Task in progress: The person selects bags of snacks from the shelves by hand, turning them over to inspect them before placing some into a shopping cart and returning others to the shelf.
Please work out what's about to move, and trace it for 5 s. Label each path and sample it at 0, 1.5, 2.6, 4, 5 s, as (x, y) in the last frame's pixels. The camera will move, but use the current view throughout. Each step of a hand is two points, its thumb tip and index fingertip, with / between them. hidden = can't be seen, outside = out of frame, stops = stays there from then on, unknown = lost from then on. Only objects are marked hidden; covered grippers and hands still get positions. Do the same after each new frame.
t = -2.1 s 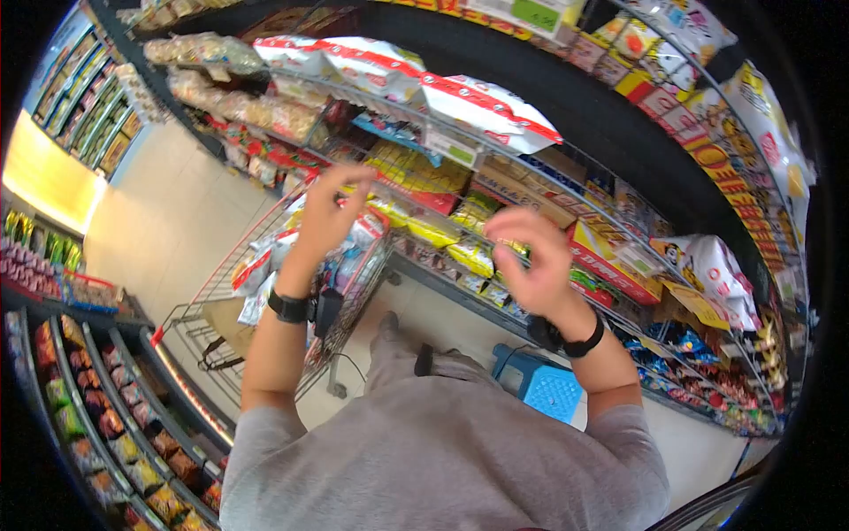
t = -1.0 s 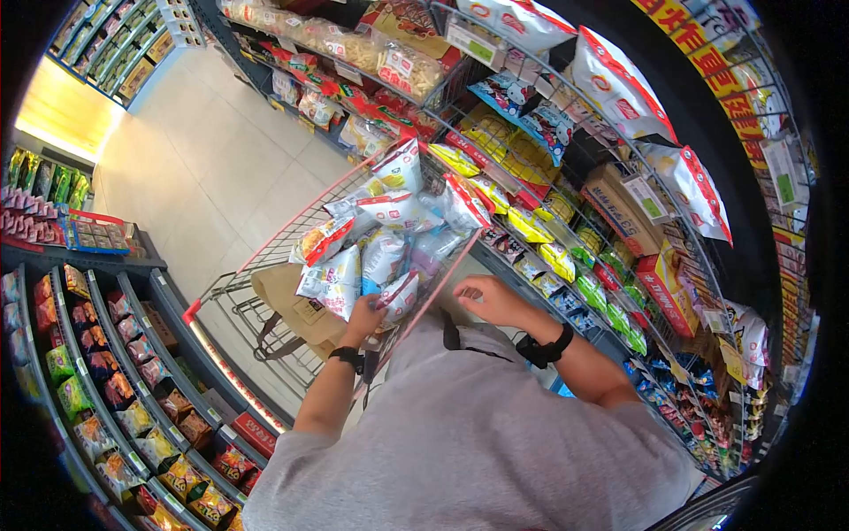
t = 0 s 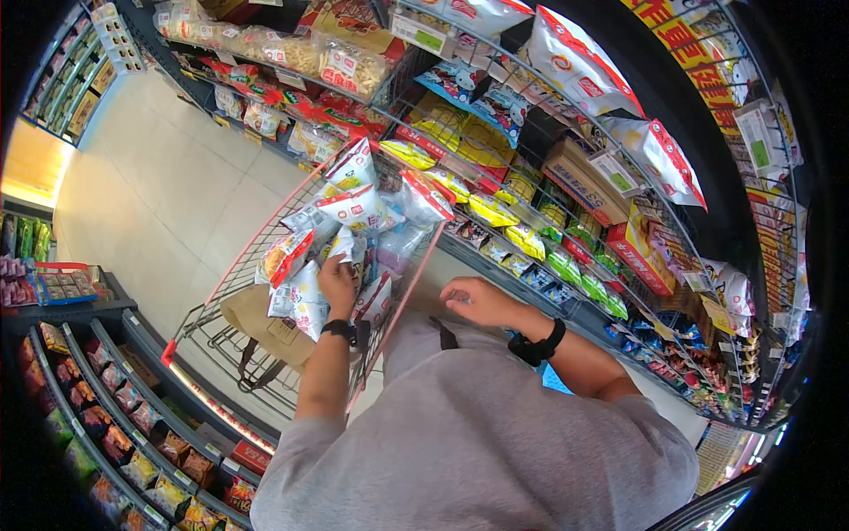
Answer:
blue and white snack bag: (344, 251) (601, 321) (533, 192) (535, 184) hidden
left hand: (345, 268)/(347, 259) (639, 321)/(645, 298) (540, 148)/(529, 145) (430, 96)/(424, 91) (468, 112)/(466, 104)
right hand: (451, 305)/(447, 298) (630, 283)/(603, 281) (562, 191)/(560, 182) (562, 181)/(569, 177) (569, 159)/(575, 152)

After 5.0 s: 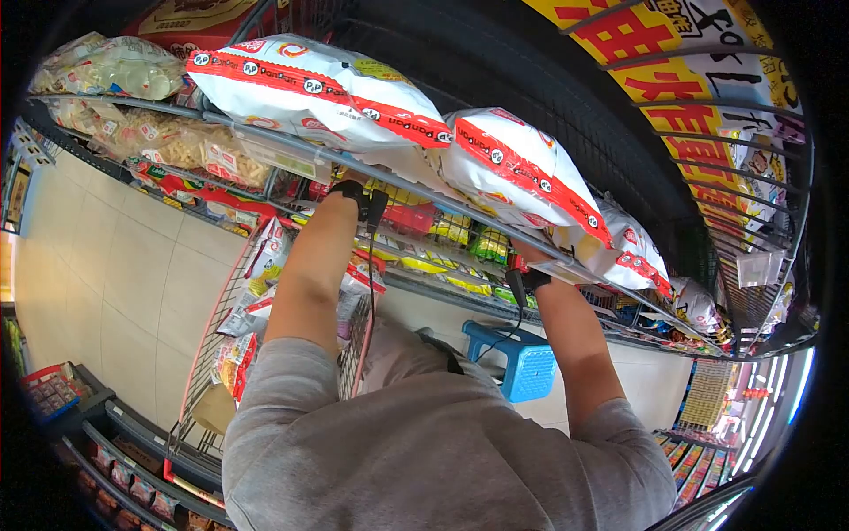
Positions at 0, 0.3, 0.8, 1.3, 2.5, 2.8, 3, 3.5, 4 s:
white panda chip bag with red trim: (362, 276) (362, 276) (362, 276) (362, 276) (362, 276) (351, 267) (354, 270) (370, 314) (561, 400)
left hand: (381, 166)/(378, 154) (373, 168)/(370, 156) (370, 169)/(368, 158) (375, 173)/(374, 159) (390, 324)/(384, 308) (377, 285)/(373, 272) (379, 282)/(376, 276) (386, 341)/(385, 339) (504, 456)/(518, 453)
right hand: (505, 206)/(512, 192) (500, 197)/(507, 183) (465, 203)/(469, 186) (458, 241)/(456, 225) (465, 395)/(459, 387) (465, 404)/(460, 396) (464, 415)/(461, 407) (455, 416)/(448, 409) (582, 387)/(554, 377)

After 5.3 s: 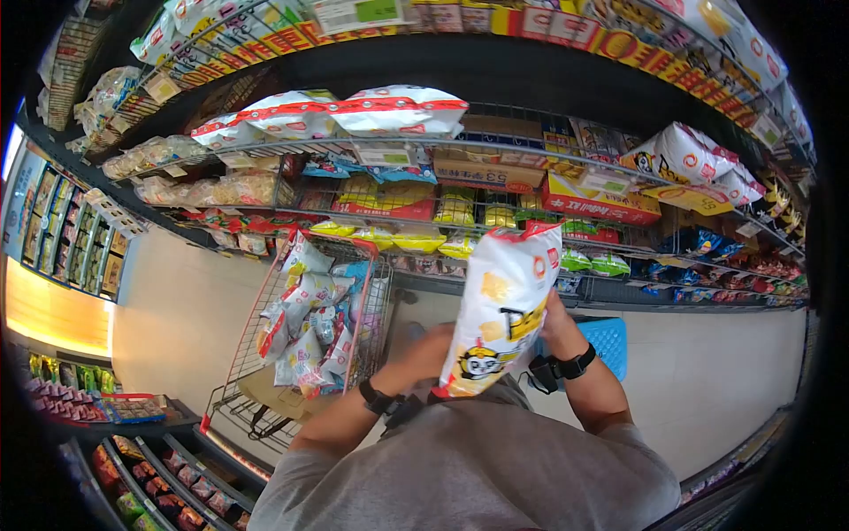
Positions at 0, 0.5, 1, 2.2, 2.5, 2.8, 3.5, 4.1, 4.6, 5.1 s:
white panda chip bag with red trim: (503, 308) (363, 242) (333, 209) (334, 181) (284, 192) (234, 171) (218, 129) (228, 122) (234, 127) (242, 128)
white panda chip bag with red trim: (225, 130) (225, 130) (230, 130) (246, 115) (261, 108) (248, 100) (231, 88) (233, 83) (240, 87) (236, 92)
left hand: (472, 360)/(481, 341) (249, 197)/(244, 178) (199, 127)/(202, 120) (218, 122)/(222, 101) (232, 115)/(235, 99) (221, 101)/(223, 91) (210, 104)/(213, 94) stops
right hand: (548, 290)/(507, 271) (365, 266)/(378, 212) (332, 239)/(354, 186) (328, 210)/(353, 170) (280, 200)/(292, 156) (218, 173)/(229, 127) (208, 141)/(202, 112) (227, 124)/(217, 111) (235, 126)/(233, 113) (277, 115)/(268, 84)

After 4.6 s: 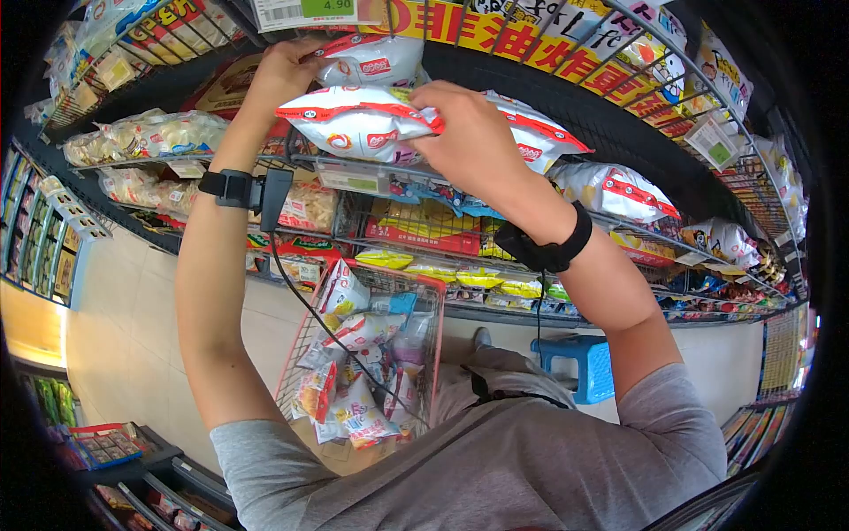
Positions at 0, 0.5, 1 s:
white panda chip bag with red trim: (369, 62) (372, 69) (383, 74)
left hand: (323, 61)/(327, 45) (327, 68)/(331, 52) (340, 78)/(340, 64)
right hand: (422, 136)/(419, 112) (527, 156)/(525, 103) (593, 138)/(576, 111)

